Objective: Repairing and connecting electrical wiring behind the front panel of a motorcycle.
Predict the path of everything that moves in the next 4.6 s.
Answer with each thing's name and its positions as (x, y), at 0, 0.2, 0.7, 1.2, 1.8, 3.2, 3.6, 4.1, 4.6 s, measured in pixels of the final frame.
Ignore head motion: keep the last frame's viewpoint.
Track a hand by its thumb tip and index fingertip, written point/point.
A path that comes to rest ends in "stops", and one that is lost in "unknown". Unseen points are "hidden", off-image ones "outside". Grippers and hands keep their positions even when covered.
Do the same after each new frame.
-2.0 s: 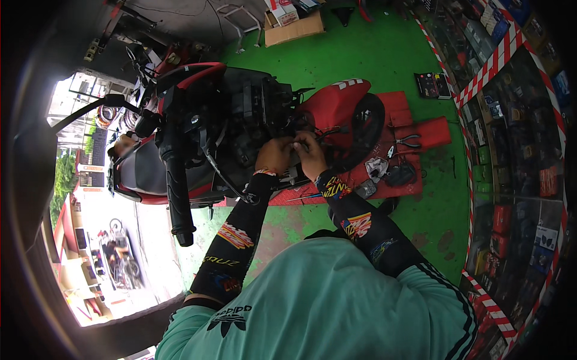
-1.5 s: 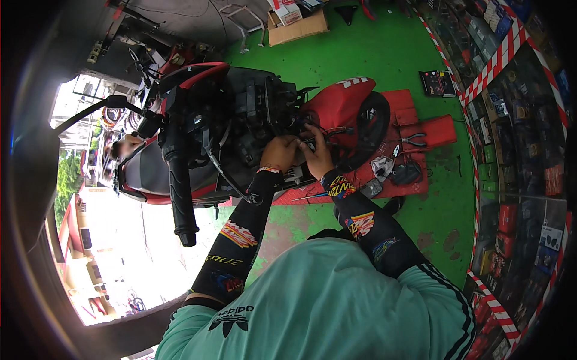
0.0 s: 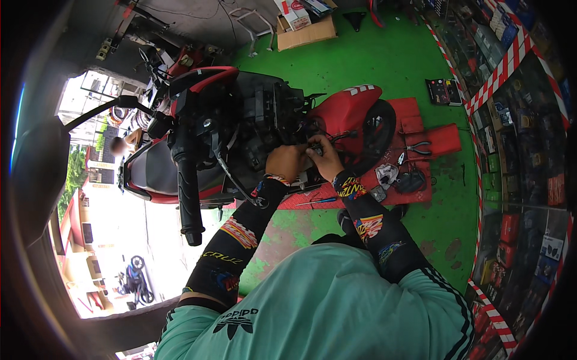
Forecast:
roll of black electrical tape: (314, 147) (314, 146) (315, 137) (319, 140) (325, 144) hidden hidden (333, 159) (337, 160)
black wiring harness with connector: (305, 149) (305, 149) (311, 152) (314, 146) (317, 150) (321, 152) (321, 150) (320, 151) (324, 155)
left hand: (306, 156)/(308, 148) (306, 154)/(305, 152) (309, 154)/(307, 155) (313, 152)/(310, 151) (312, 152)/(307, 149) (315, 156)/(311, 150) (311, 154)/(310, 147) (311, 149)/(310, 142) (317, 157)/(323, 150)
right hand: (308, 152)/(309, 142) (308, 150)/(309, 139) (320, 140)/(325, 136) (314, 135)/(317, 129) (320, 156)/(322, 145) (332, 125)/(334, 132) (316, 134)/(324, 137) (325, 169)/(331, 159) (336, 178)/(336, 168)

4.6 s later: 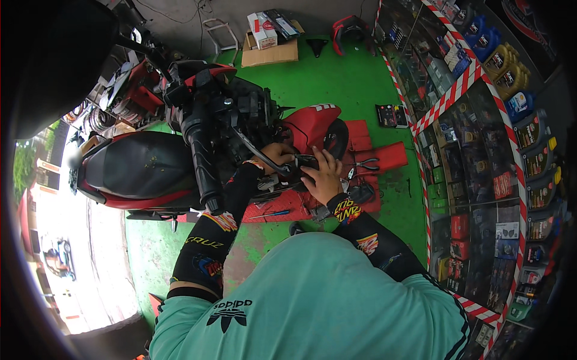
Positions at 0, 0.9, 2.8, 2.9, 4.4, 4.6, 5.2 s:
roll of black electrical tape: (307, 163) (300, 153) (305, 161) (305, 161) hidden (298, 146) (308, 162)
right hand: (305, 179)/(306, 170) (301, 146)/(310, 151) (306, 177)/(301, 170) (306, 176)/(301, 170) (299, 157)/(296, 158) (296, 147)/(301, 151) (312, 176)/(309, 169)

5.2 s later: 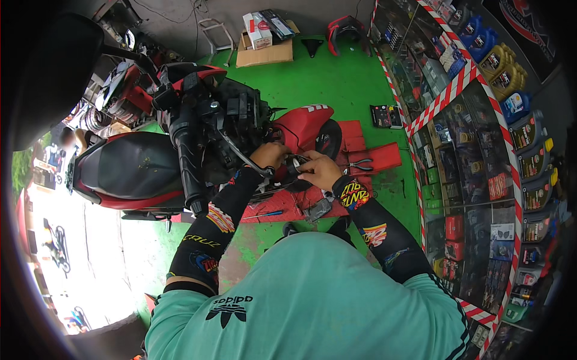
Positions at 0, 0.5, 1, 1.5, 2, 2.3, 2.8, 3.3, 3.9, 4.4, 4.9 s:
roll of black electrical tape: (298, 163) (297, 156) (300, 145) (298, 159) (301, 161) (303, 158) (305, 151) (302, 144) (307, 161) (306, 144) (304, 137)
black wiring harness with connector: (288, 158) (291, 161) (292, 156) (290, 157) (293, 157) (294, 156) (298, 157) (299, 154) (297, 156) (305, 157) (301, 150)
left hand: (284, 157)/(291, 150) (291, 164)/(287, 157) (289, 157)/(286, 154) (289, 154)/(291, 151) (290, 152)/(290, 150) (292, 154)/(295, 155) (299, 161)/(295, 154) (296, 158)/(293, 154) (298, 157)/(301, 154) (303, 163)/(301, 154) (300, 157)/(296, 153)
right hand: (302, 178)/(299, 170) (299, 161)/(303, 162) (297, 141)/(299, 147) (303, 172)/(304, 164) (301, 173)/(306, 168) (308, 172)/(311, 165) (308, 157)/(314, 153) (300, 140)/(301, 145) (306, 177)/(309, 168) (305, 140)/(311, 135) (299, 137)/(304, 127)

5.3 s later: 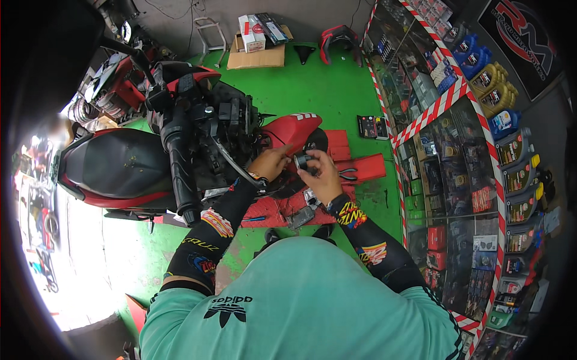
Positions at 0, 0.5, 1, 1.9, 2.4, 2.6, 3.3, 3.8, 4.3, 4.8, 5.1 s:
roll of black electrical tape: (302, 162) (299, 170) (298, 159) (305, 160) (298, 169) (300, 157) (298, 157) (297, 163) (301, 170) (284, 154) (295, 166)
black wiring harness with connector: (289, 159) (291, 161) (296, 169) (292, 157) (293, 160) (291, 164) (288, 166) (289, 168) (289, 171) (278, 165) (286, 164)
left hand: (286, 160)/(290, 150) (290, 164)/(292, 161) (293, 177)/(291, 169) (293, 160)/(290, 155) (291, 161)/(294, 159) (292, 160)/(293, 158) (293, 159)/(293, 160) (291, 167)/(294, 166) (290, 171)/(293, 167) (287, 166)/(275, 155) (287, 160)/(291, 155)
right hand: (301, 173)/(308, 155) (293, 181)/(304, 169) (298, 146)/(301, 147) (306, 171)/(312, 154) (299, 171)/(307, 167) (295, 163)/(295, 163) (295, 164)/(292, 162) (299, 165)/(302, 156) (299, 159)/(290, 162) (289, 158)/(285, 156) (293, 178)/(298, 173)

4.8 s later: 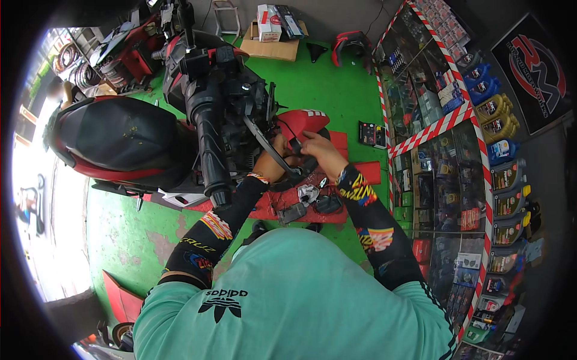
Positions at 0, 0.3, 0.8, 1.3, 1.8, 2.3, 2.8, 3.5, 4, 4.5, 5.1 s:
roll of black electrical tape: (297, 147) (305, 161) (311, 154) (309, 162) (306, 170) hidden hidden hidden hidden hidden hidden
black wiring harness with connector: (288, 157) (296, 157) (300, 155) (300, 164) hidden hidden hidden hidden (282, 176) stops
left hand: (297, 160)/(287, 147) (297, 153)/(302, 149) (306, 159)/(306, 153) (308, 163)/(300, 161) (305, 176)/(293, 173) (303, 158)/(290, 159) (298, 177)/(308, 164) (287, 185)/(296, 176) (282, 182)/(278, 163) (252, 150)/(246, 160) (276, 202)/(271, 203)
right hand: (301, 152)/(297, 149) (302, 173)/(306, 167) (301, 161)/(306, 158) (304, 167)/(302, 165) (301, 176)/(304, 173) (318, 200)/(320, 204) (340, 231)/(339, 238) (356, 224)/(359, 230) (342, 204)/(344, 207) (350, 207)/(355, 208) (342, 197)/(344, 187)

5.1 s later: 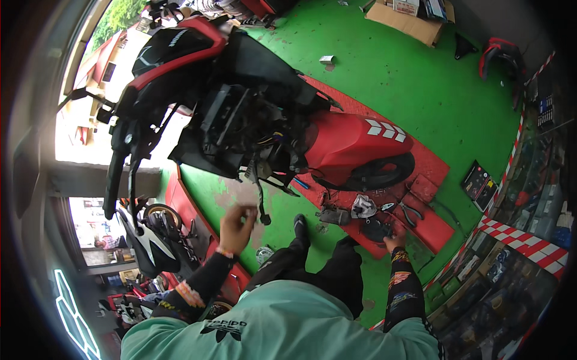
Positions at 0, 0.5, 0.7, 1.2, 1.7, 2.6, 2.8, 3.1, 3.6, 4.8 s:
left hand: (254, 215)/(254, 212) (236, 269)/(229, 266) (239, 268)/(230, 262) (241, 264)/(234, 255) (246, 262)/(240, 251) (241, 259)/(237, 249) (248, 258)/(243, 248) (265, 252)/(259, 240) (306, 288)/(295, 272) (308, 261)/(303, 250)
right hand: (387, 237)/(399, 228) (383, 209)/(394, 201) (384, 206)/(392, 196) (385, 228)/(395, 217) (385, 293)/(388, 291) (374, 303)/(387, 299) (383, 299)/(397, 295) (404, 300)/(415, 295) (441, 304)/(444, 304) (440, 312)/(445, 310)

